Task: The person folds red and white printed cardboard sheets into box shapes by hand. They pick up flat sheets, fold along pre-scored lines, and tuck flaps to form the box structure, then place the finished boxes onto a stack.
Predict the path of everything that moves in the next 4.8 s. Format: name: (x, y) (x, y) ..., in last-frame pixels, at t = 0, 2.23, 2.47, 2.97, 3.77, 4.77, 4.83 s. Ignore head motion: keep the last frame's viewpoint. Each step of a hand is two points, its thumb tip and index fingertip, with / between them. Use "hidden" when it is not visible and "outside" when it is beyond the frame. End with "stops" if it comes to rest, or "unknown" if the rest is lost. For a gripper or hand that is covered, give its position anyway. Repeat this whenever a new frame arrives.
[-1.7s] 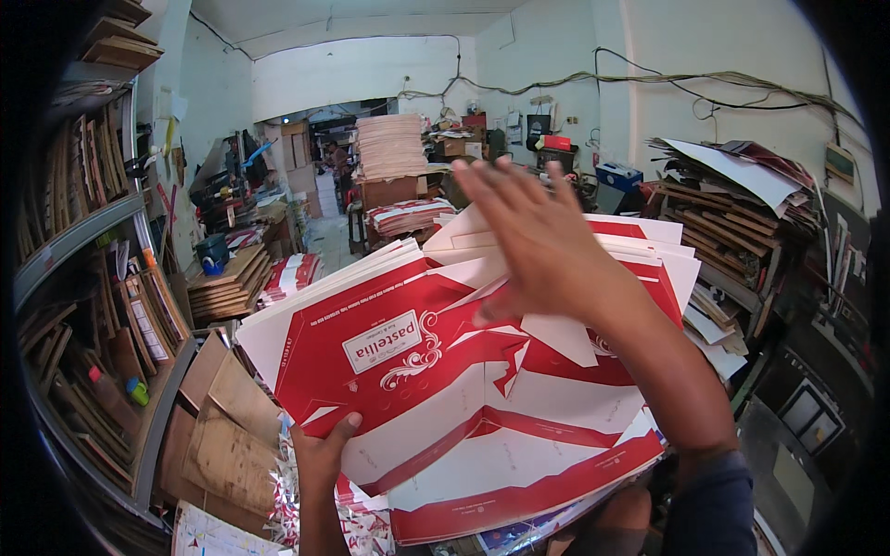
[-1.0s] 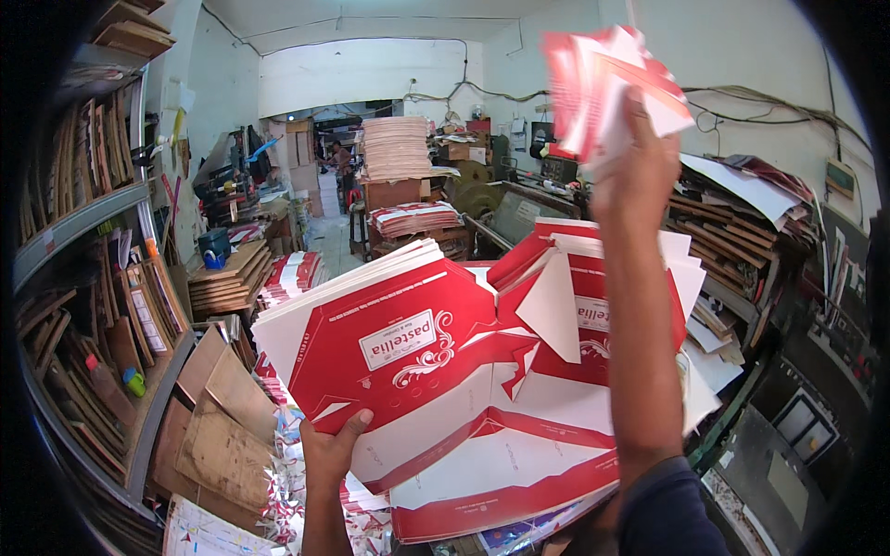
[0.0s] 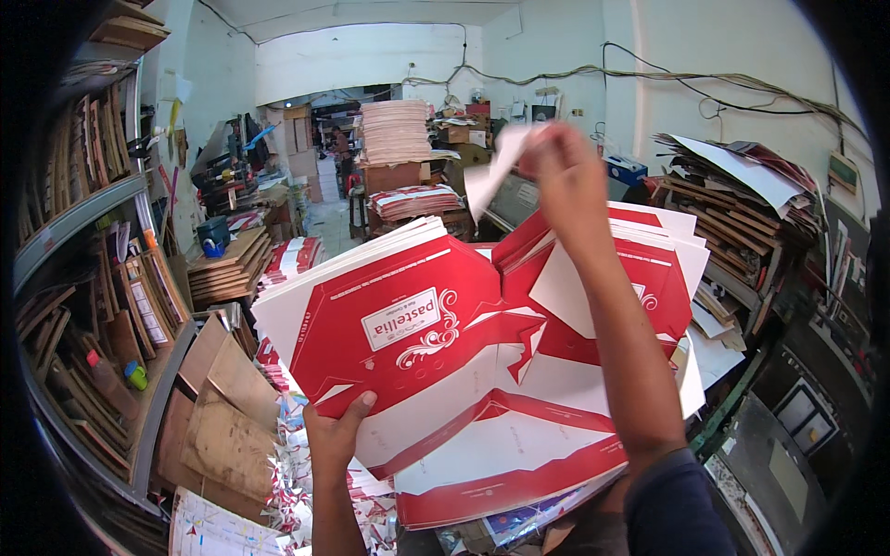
stack of red and white printed cardboard sheets: (487, 342) (502, 346) (512, 343) (516, 340) (518, 338) (511, 345) (507, 347)
long white cardboard offcut: hidden hidden hidden hidden (505, 307) (213, 275) (228, 293)
jagged red and white cardboard scrap: (526, 352) (529, 355) (539, 353) (543, 349) (543, 346) (537, 355) (535, 356)
left hand: (369, 395)/(349, 377) (551, 243)/(539, 234) (559, 235)/(548, 232) (551, 231)/(544, 235) (554, 234)/(539, 231) (215, 172)/(198, 143) (279, 158)/(275, 120)
right hand: (528, 150)/(525, 148) (583, 272)/(601, 209) (587, 272)/(606, 208) stops

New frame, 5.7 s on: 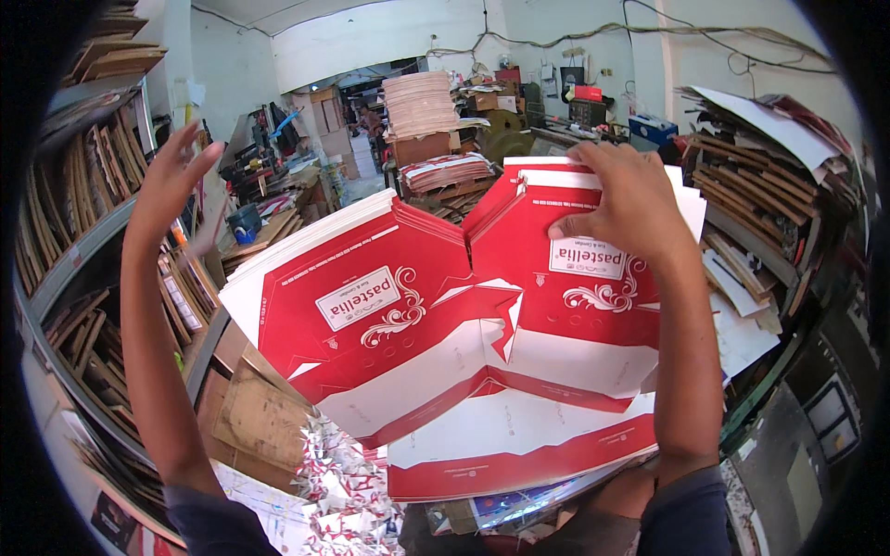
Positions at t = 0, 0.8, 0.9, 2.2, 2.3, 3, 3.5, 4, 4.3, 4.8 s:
stack of red and white printed cardboard sheets: (477, 320) (475, 311) (478, 310) (481, 311) (477, 314) (513, 393) (512, 387) (511, 378) stops
jagged red and white cardboard scrap: (503, 336) (502, 326) (505, 323) (515, 329) (510, 331) hidden hidden hidden hidden (536, 395)
left hand: (214, 148)/(197, 123) (344, 371)/(329, 347) (345, 364)/(329, 342) (353, 373)/(333, 352) (353, 373)/(329, 355) (402, 387)/(387, 382) (498, 320)/(495, 325) (504, 307)/(499, 312) (502, 303)/(494, 314) (494, 296)/(488, 310)
right hand: (566, 230)/(582, 159) (632, 291)/(644, 270) (635, 283)/(648, 261) (619, 328)/(641, 301) (604, 335)/(630, 309) (624, 371)/(645, 372) (514, 324)/(517, 322) (512, 303)/(521, 308) (509, 305)/(519, 314) (511, 307)/(512, 314)

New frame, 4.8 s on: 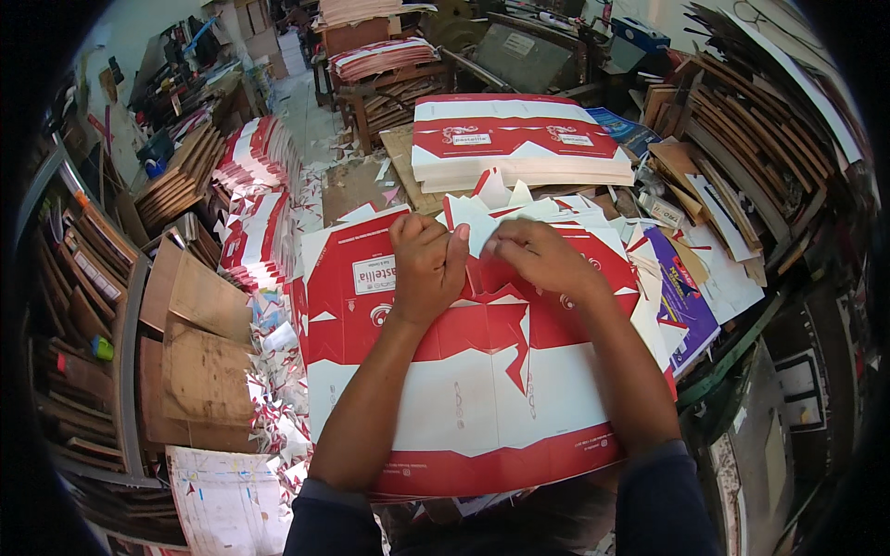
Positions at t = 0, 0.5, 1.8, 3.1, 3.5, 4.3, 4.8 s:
bunch of small red cardboard offcuts: hidden (470, 286) (497, 268) (472, 225) (233, 296) hidden hidden
left hand: (468, 231)/(456, 254) (469, 231)/(456, 257) (487, 219)/(475, 237) (488, 243)/(495, 259) (187, 289)/(211, 274) (466, 411)/(457, 358) (480, 511)/(473, 444)
right hand: (495, 247)/(493, 255) (476, 295)/(480, 294) (478, 243)/(484, 251) (491, 210)/(474, 225) (545, 179)/(520, 170) (534, 380)/(513, 347) (518, 393)/(524, 338)

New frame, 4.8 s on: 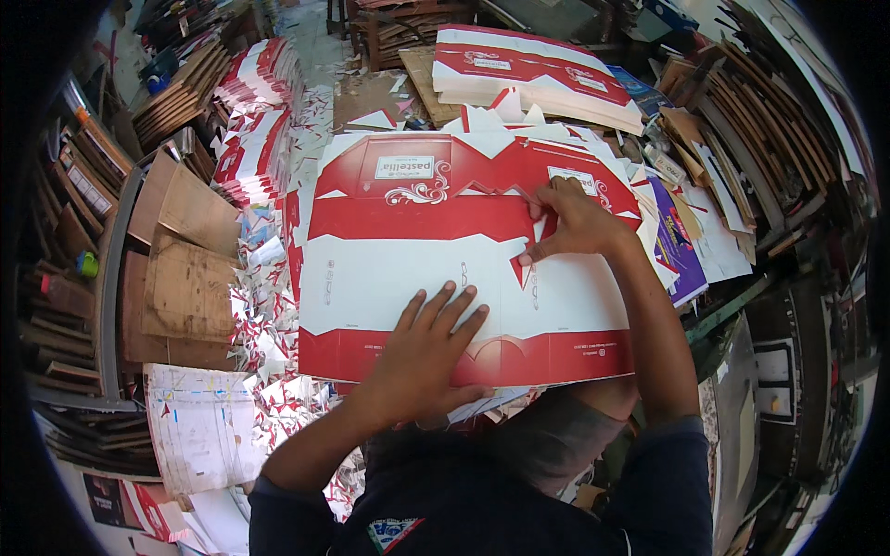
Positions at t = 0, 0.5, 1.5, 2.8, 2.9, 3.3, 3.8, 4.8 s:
jagged red and white cardboard scrap: (524, 261) (533, 307) (554, 308) (575, 357) (577, 352) hidden hidden hidden
left hand: (485, 392)/(484, 308) (475, 398)/(473, 316) (505, 387)/(492, 295) (576, 408)/(584, 336) (559, 406)/(580, 365) (403, 321)/(414, 286) (505, 189)/(506, 181) (520, 162)/(499, 178)
right hand: (529, 265)/(538, 215) (531, 315)/(546, 262) (648, 233)/(668, 233) (603, 221)/(596, 215) (601, 215)/(593, 212) (598, 227)/(595, 221) (539, 199)/(535, 193) (540, 159)/(545, 161)

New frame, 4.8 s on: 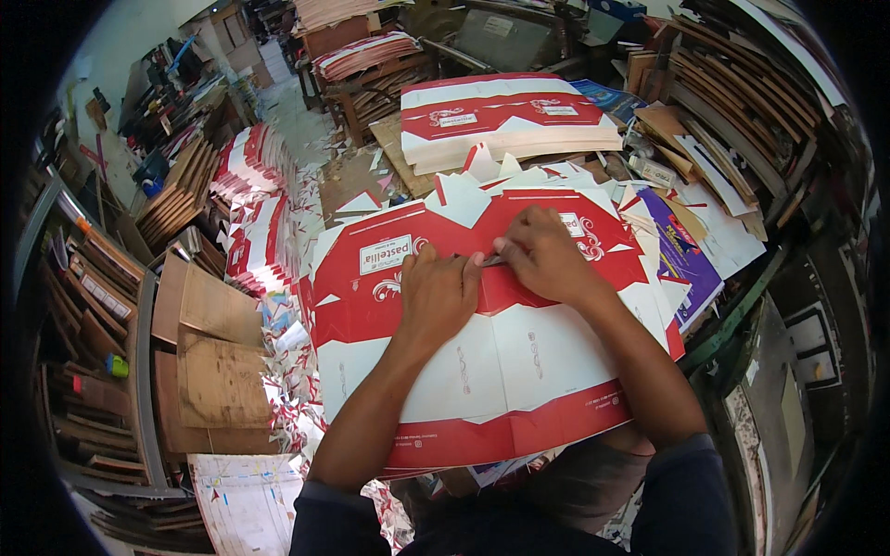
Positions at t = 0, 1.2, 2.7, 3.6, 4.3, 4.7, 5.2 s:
stack of red and white printed cardboard sheets: (489, 317) (475, 317) (456, 370) (513, 378) (485, 337) (493, 342) (494, 336)
left hand: (481, 259)/(468, 274) (441, 255)/(433, 278) (326, 347)/(358, 337) (459, 412)/(456, 409) (455, 269)/(449, 285) (475, 290)/(465, 298) (485, 380)/(479, 321)
right hand: (502, 247)/(509, 245) (672, 231)/(672, 250) (678, 193)/(664, 228) (647, 237)/(638, 269) (692, 246)/(675, 264) (639, 291)/(647, 303) (640, 340)/(659, 330)

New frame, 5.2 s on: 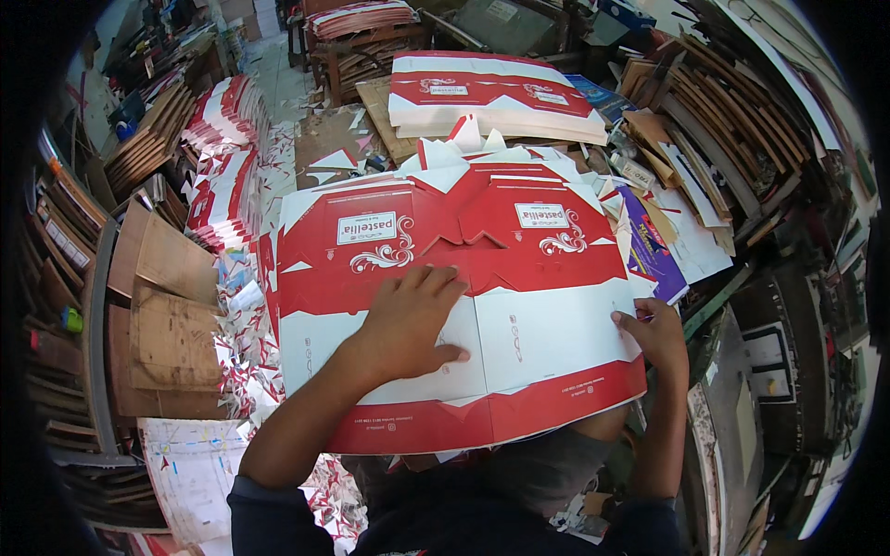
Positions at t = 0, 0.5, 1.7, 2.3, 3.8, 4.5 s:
stack of red and white printed cardboard sheets: (470, 299) (476, 293) (446, 334) (458, 307) (483, 303) (472, 296)
left hand: (463, 342)/(462, 277) (474, 351)/(459, 276) (443, 327)/(439, 306) (448, 315)/(447, 304) (483, 300)/(482, 281) (306, 208)/(299, 225)
right hand: (619, 319)/(637, 313) (659, 279)/(651, 277) (678, 356)/(675, 319) (631, 308)/(623, 297) (631, 301)/(622, 292) (637, 297)/(628, 287)

